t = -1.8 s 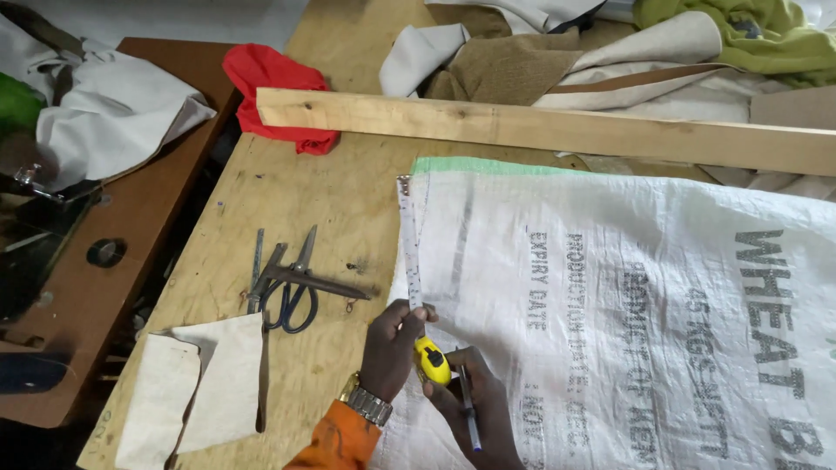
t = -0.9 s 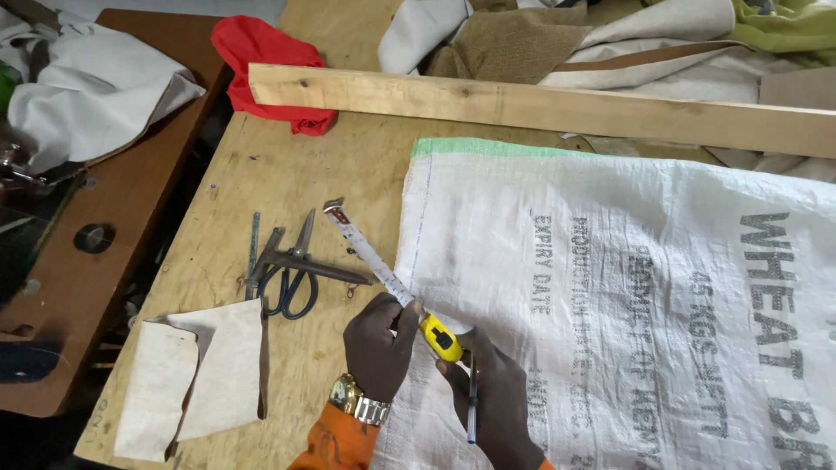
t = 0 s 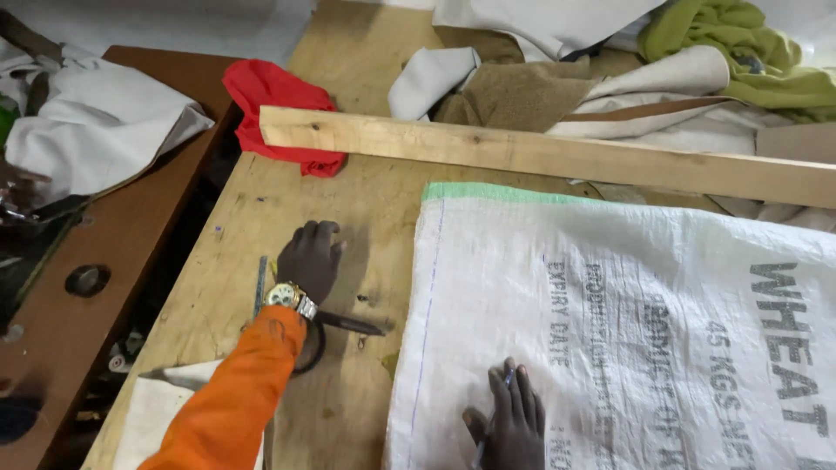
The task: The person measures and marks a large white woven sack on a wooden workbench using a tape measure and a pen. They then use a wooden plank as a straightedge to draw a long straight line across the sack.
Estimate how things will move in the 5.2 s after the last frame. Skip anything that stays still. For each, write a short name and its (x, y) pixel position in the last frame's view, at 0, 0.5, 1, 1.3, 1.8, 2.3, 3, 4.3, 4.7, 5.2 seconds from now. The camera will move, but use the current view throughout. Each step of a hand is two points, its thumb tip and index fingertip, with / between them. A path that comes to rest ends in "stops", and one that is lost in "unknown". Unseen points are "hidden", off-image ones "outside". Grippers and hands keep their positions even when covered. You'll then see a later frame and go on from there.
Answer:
yellow tape measure: (336, 240) (300, 199) stops
blue ballpoint pen: (507, 381) (506, 380) (506, 379) (503, 416) outside outside outside outside outside outside
long wooden plank: (549, 155) (548, 152) (498, 185) (464, 290) outside outside outside outside outside outside
left hand: (341, 246)/(335, 233) (418, 126)/(419, 103) (423, 193)/(414, 171) (384, 336)/(408, 285) outside outside outside outside outside outside

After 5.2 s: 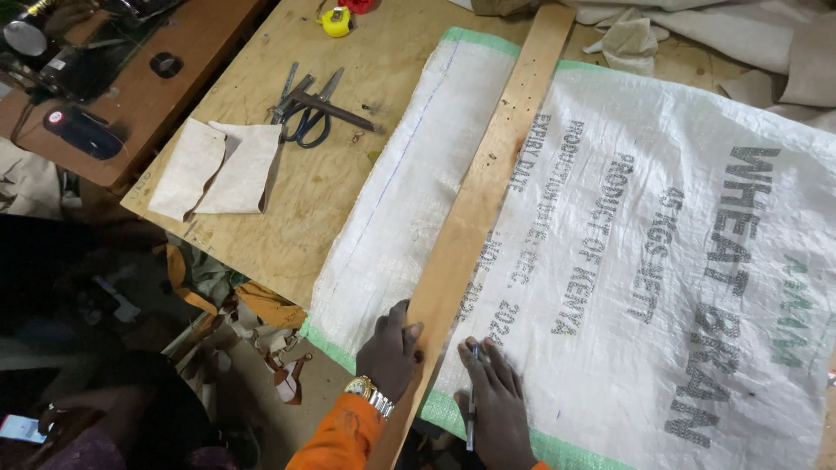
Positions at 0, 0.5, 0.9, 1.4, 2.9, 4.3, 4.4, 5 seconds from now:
blue ballpoint pen: (472, 398) (472, 399) (473, 400) (473, 394) (476, 284) (509, 255) (505, 238) (504, 208)
long wooden plank: (455, 255) (454, 256) (455, 257) (458, 251) (462, 232) (471, 230) (475, 219) (480, 199)
left hand: (413, 324)/(408, 307) (414, 325)/(407, 295) (416, 324)/(409, 295) (414, 321)/(412, 293) (404, 315)/(406, 297) (463, 254)/(443, 208) (476, 250)/(447, 206) (469, 243)/(460, 207)
right hand: (459, 388)/(462, 346) (462, 385)/(464, 346) (464, 385)/(463, 346) (468, 388)/(464, 344) (463, 284)/(478, 247) (491, 249)/(506, 216) (493, 236)/(507, 200) (495, 210)/(504, 177)

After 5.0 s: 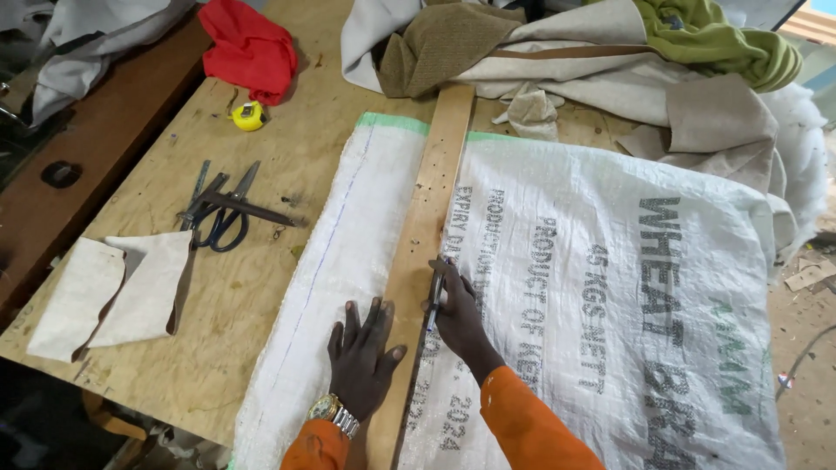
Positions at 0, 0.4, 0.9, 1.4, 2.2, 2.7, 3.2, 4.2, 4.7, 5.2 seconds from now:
blue ballpoint pen: (435, 298) (435, 299) (458, 285) (497, 138) (481, 123) (470, 164) (467, 218) (436, 349) (426, 434) outside
long wooden plank: (410, 290) (409, 292) (415, 283) (427, 273) stops
left hand: (402, 346)/(389, 304) (403, 347)/(388, 305) (437, 250)/(430, 216) (436, 246)/(437, 213) (437, 243)/(436, 210) (435, 245)/(436, 214) (436, 245)/(435, 215) (430, 246)/(431, 221) (417, 249)/(420, 242) (417, 313)/(418, 283)
right hand: (426, 301)/(430, 266) (425, 301)/(430, 267) (439, 273)/(439, 253) (483, 150)/(486, 146) (482, 127)/(470, 126) (465, 169)/(458, 176) (454, 217)/(449, 222) (423, 340)/(418, 336) (413, 428)/(408, 414) outside/(397, 454)

